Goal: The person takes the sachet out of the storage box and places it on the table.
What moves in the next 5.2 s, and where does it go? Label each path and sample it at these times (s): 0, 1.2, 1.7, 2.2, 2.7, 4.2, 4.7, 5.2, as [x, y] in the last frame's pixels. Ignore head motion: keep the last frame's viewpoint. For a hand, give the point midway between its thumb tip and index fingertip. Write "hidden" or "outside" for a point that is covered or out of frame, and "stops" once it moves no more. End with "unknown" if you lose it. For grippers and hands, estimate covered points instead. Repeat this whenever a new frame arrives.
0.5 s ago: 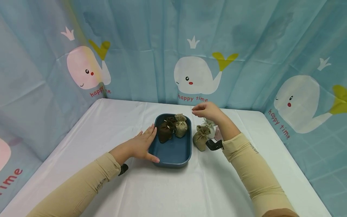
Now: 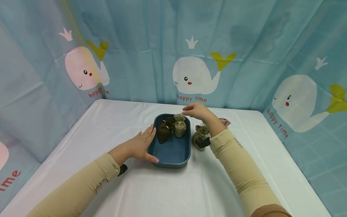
beige drawstring sachet: [180, 127] [180, 127] [180, 127] [180, 126] [181, 123] [187, 120] [196, 118] [209, 118]
right hand: [179, 112] [177, 119] [179, 118] [180, 116] [182, 114] [190, 108] [201, 107] [215, 107]

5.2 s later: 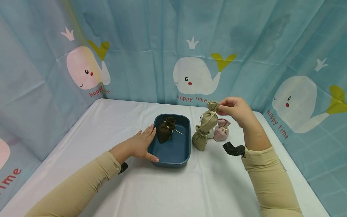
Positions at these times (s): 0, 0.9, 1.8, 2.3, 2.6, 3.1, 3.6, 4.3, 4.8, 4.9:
beige drawstring sachet: [209, 118] [221, 127] [214, 140] [211, 141] [211, 140] [211, 136] stops
right hand: [216, 107] [228, 117] [220, 131] [215, 133] [215, 133] [217, 127] [207, 118] [186, 114] [176, 116] [175, 116]

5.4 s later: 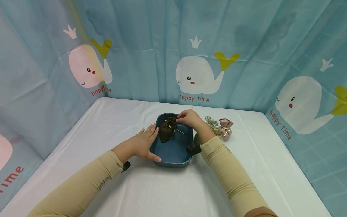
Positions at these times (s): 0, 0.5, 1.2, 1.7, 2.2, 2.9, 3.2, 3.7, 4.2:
dark brown drawstring sachet: [167, 131] [167, 131] [169, 130] [170, 126] [176, 120] [191, 116] [199, 116] [214, 118] [229, 122]
right hand: [173, 120] [171, 123] [170, 122] [173, 117] [180, 111] [196, 107] [204, 107] [221, 108] [237, 112]

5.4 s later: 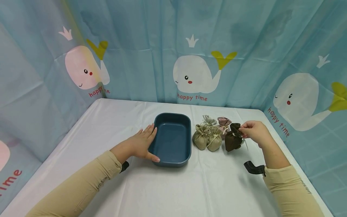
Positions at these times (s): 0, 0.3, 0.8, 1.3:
right hand: [238, 130] [236, 132] [230, 133] [232, 133]

